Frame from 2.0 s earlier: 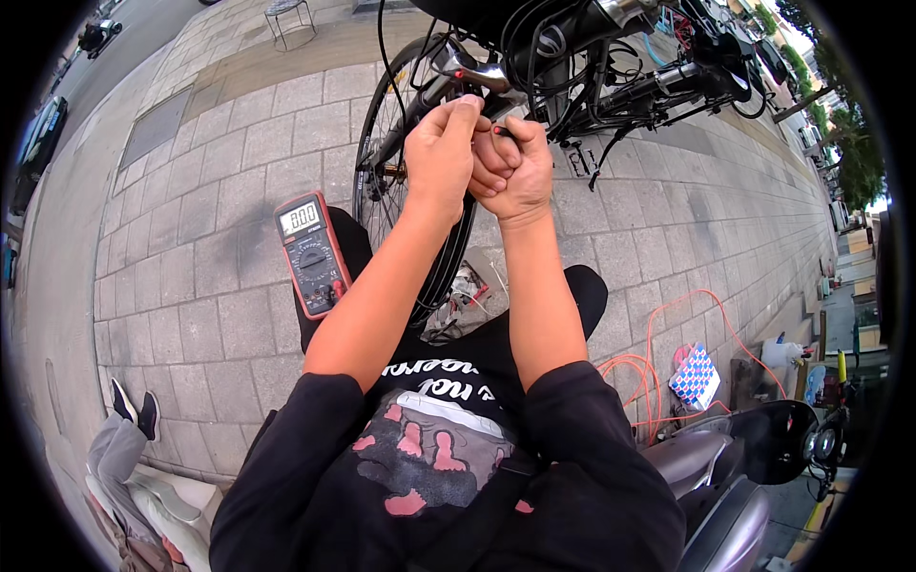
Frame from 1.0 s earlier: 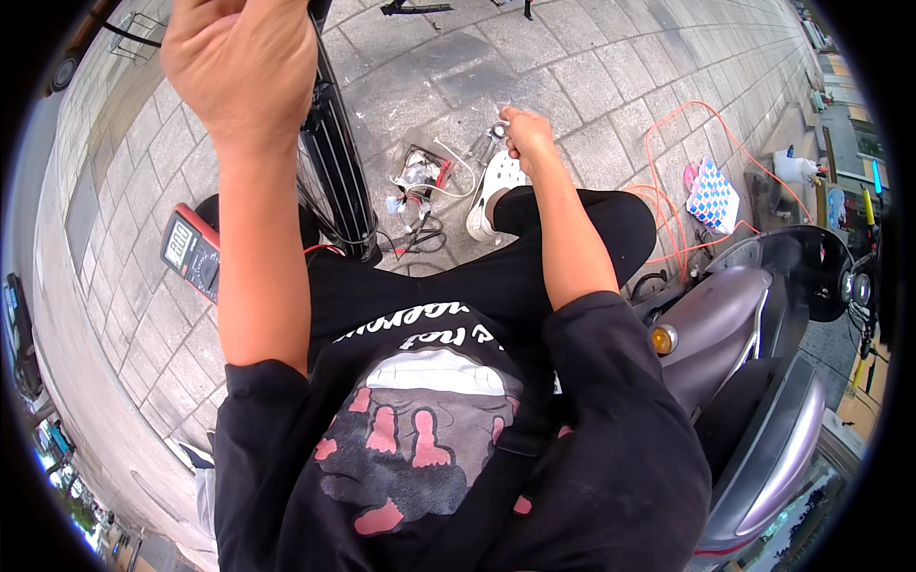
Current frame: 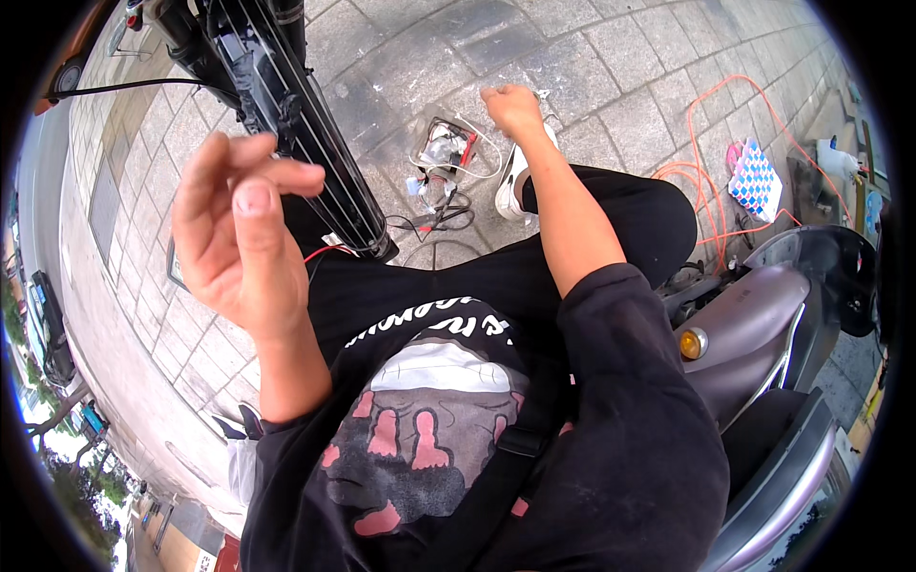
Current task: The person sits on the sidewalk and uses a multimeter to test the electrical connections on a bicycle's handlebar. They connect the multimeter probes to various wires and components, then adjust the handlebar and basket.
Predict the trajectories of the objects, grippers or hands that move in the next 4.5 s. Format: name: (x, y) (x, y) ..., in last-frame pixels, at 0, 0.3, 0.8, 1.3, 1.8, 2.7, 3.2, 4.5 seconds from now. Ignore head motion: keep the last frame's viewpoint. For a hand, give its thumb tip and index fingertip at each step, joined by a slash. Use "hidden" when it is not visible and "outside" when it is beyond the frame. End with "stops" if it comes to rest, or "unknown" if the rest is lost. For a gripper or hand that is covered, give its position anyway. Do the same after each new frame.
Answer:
left hand: (250, 196)/(215, 135) (397, 312)/(398, 281) (426, 296)/(430, 266) (406, 284)/(419, 270) (403, 278)/(417, 271) (412, 278)/(424, 269) (411, 280)/(417, 260) (437, 263)/(437, 241)
right hand: (488, 95)/(493, 99) (461, 110)/(460, 117) (440, 147)/(437, 148) (435, 168)/(436, 166) (438, 177)/(439, 175) (432, 157)/(433, 158) (432, 141)/(432, 136) (431, 130)/(429, 127)

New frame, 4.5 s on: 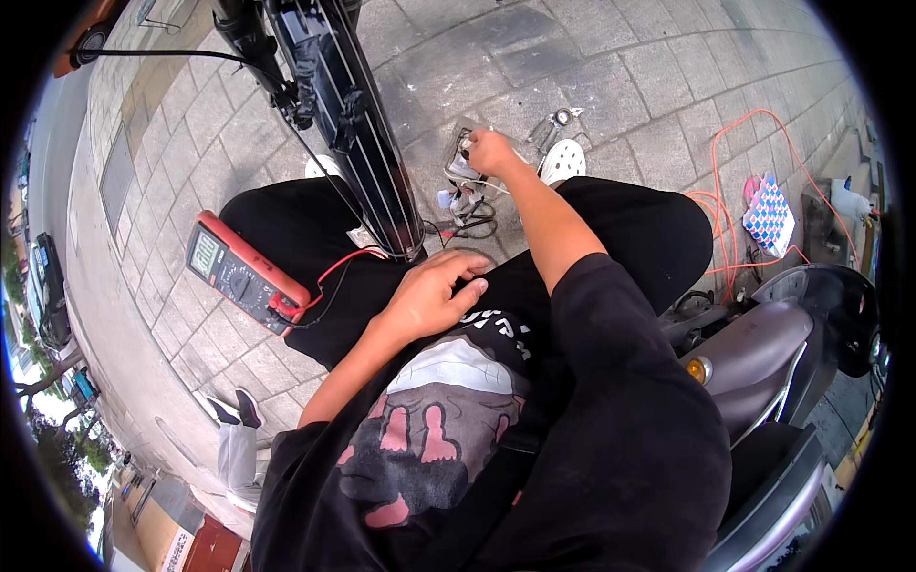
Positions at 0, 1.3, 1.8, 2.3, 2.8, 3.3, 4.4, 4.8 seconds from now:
short red test wire: hidden hidden hidden hidden hidden outside (453, 1) outside
left hand: (481, 286)/(482, 265) (500, 299)/(508, 268) outside unknown
right hand: (474, 146)/(472, 142) (474, 152)/(475, 152) outside outside outside outside (496, 10)/outside (517, 8)/outside

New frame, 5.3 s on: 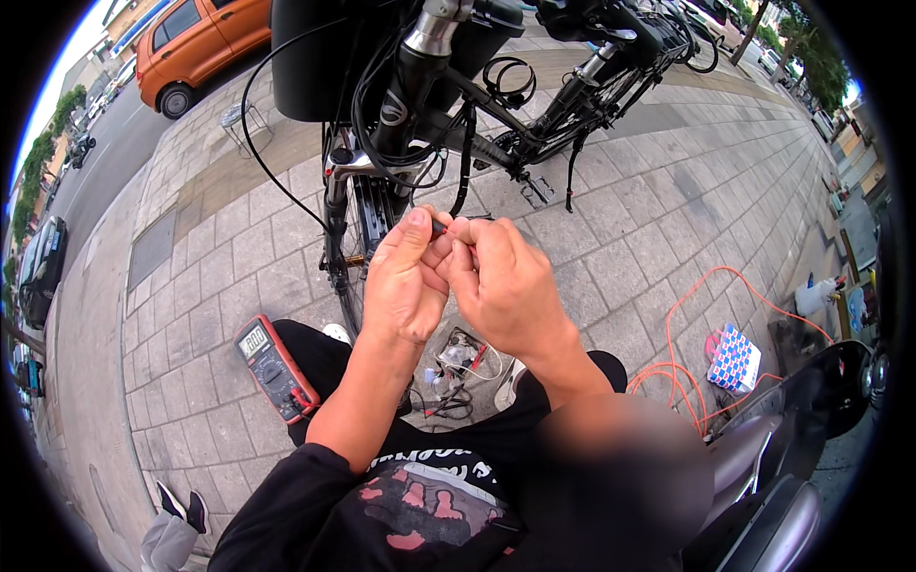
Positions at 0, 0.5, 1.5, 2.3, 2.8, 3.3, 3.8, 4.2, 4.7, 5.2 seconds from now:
red multimeter probe with lead: hidden hidden hidden hidden hidden hidden (418, 416) (427, 427) (406, 418) (398, 410)
black bicycle cable with connector: (437, 226) (441, 251) (442, 206) stops
short red test wire: (452, 232) (473, 295) (457, 231) stops
left hand: (415, 212)/(432, 216) (430, 233)/(447, 231) (471, 329)/(479, 314) (349, 454)/(361, 435) (358, 424)/(354, 396) (381, 409)/(384, 404) (394, 419)/(401, 412) (388, 421)/(397, 414) (388, 418)/(396, 411) (372, 415)/(377, 408)
right hand: (459, 247)/(466, 237) (509, 210)/(513, 215) (494, 297)/(503, 296) (459, 395)/(463, 393) (403, 422)/(402, 395) (400, 423)/(399, 409) (414, 416)/(416, 399) (441, 422)/(439, 409) (409, 423)/(406, 412) (401, 416)/(413, 421)

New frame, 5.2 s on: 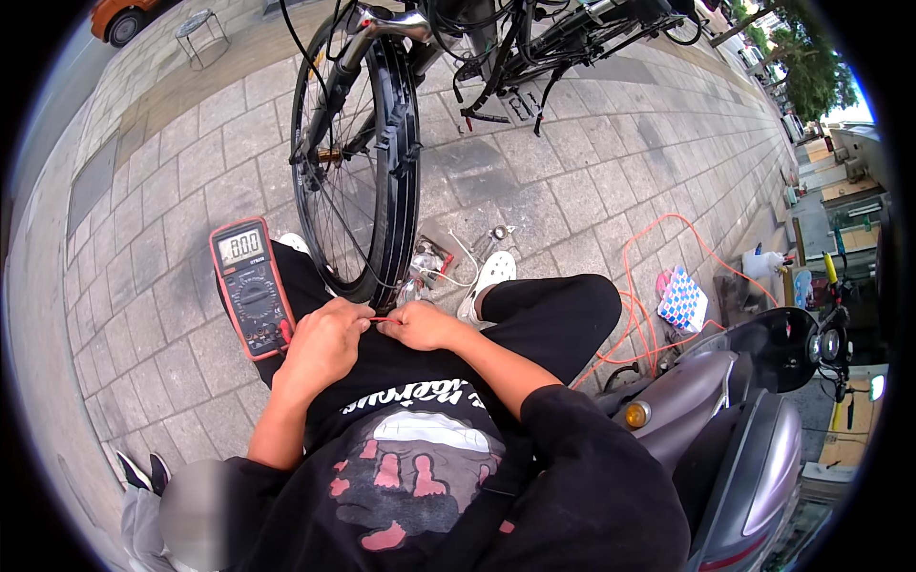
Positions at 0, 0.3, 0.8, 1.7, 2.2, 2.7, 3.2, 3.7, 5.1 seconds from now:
red multimeter probe with lead: (384, 319) (524, 261) (644, 192) (531, 267) (530, 176) (526, 111) (524, 111) (531, 114) (547, 99)
black multimeter probe with lead: hidden (514, 271) (605, 194) (396, 151) (420, 166) (440, 179) (468, 201) (460, 199) (464, 123)
left hand: (362, 323)/(366, 315) (364, 323)/(370, 315) (355, 318)/(358, 308) (415, 196)/(429, 194) (503, 217)/(502, 188) (451, 200)/(456, 229) (467, 226)/(475, 233) (465, 225)/(470, 218) (483, 111)/(458, 111)
right hand: (382, 327)/(392, 333) (522, 238)/(528, 246) (643, 199)/(631, 198) (514, 287)/(525, 263) (468, 184)/(475, 159) (520, 73)/(503, 70) (509, 58)/(490, 59) (516, 61)/(499, 59) (539, 63)/(525, 59)

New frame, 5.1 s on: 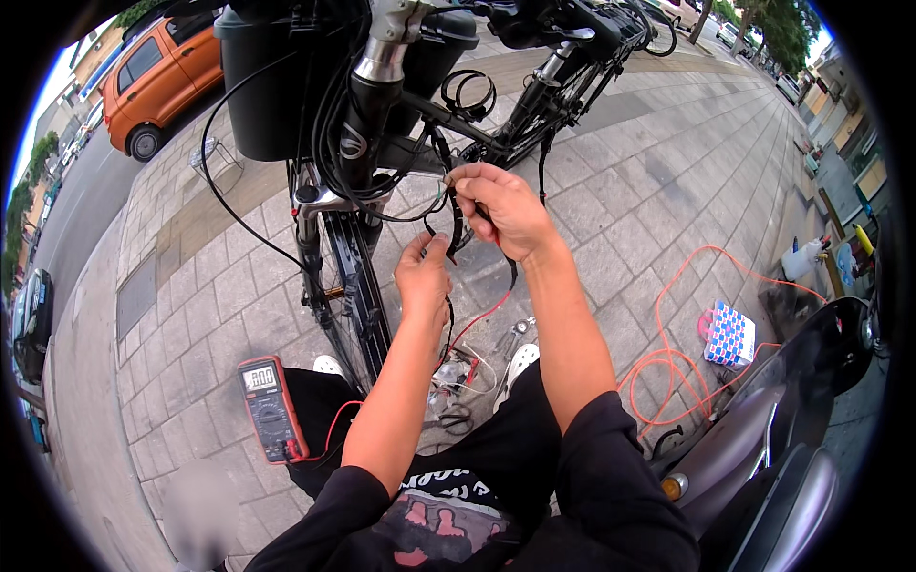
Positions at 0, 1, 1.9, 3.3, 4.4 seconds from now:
black multimeter probe with lead: (432, 250) (418, 343) hidden hidden (447, 343)
black bicycle cable with connector: (429, 229) (417, 288) (439, 283) (449, 281) (440, 285)
short red test wire: hidden (444, 331) (467, 330) (480, 330) (466, 331)
left hand: (443, 236)/(429, 237) (422, 304)/(429, 288) (447, 302)/(469, 301) (462, 300)/(485, 302) (450, 305)/(468, 304)

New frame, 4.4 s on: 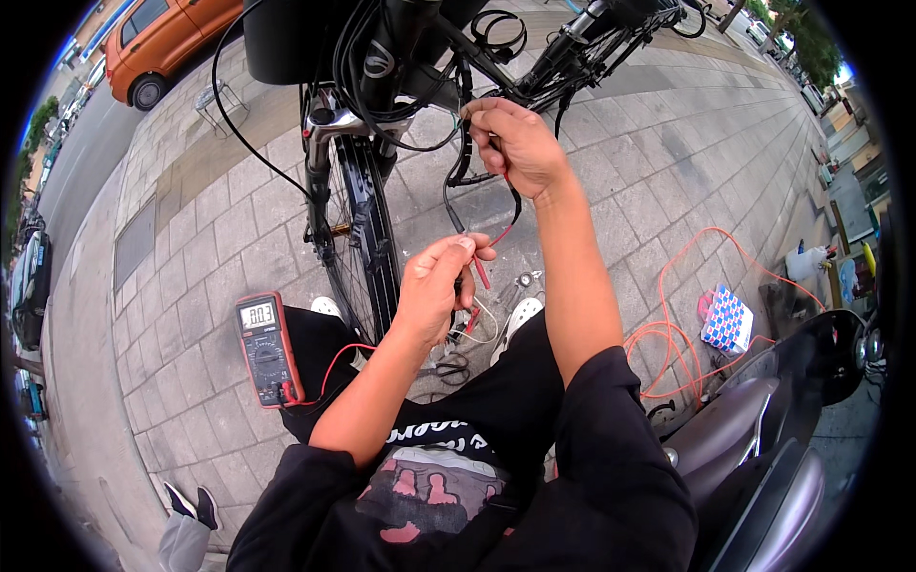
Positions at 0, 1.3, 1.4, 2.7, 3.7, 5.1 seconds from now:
red multimeter probe with lead: (499, 152) (470, 283) (470, 282) (470, 264) hidden (466, 283)
black multimeter probe with lead: (459, 283) (439, 244) (438, 243) (450, 242) (441, 239) (442, 249)
black bicycle cable with connector: (457, 222) (440, 203) (440, 203) (441, 201) (440, 203) (444, 208)
left hand: (466, 243)/(484, 245) (422, 191)/(445, 198) (423, 190)/(445, 197) (421, 193)/(442, 201) (422, 189)/(448, 197) (430, 196)/(451, 204)
right hand: (478, 119)/(465, 115) (467, 235)/(461, 256) (468, 235)/(461, 256) (481, 233)/(482, 252) (471, 248)/(468, 257) (471, 246)/(462, 257)

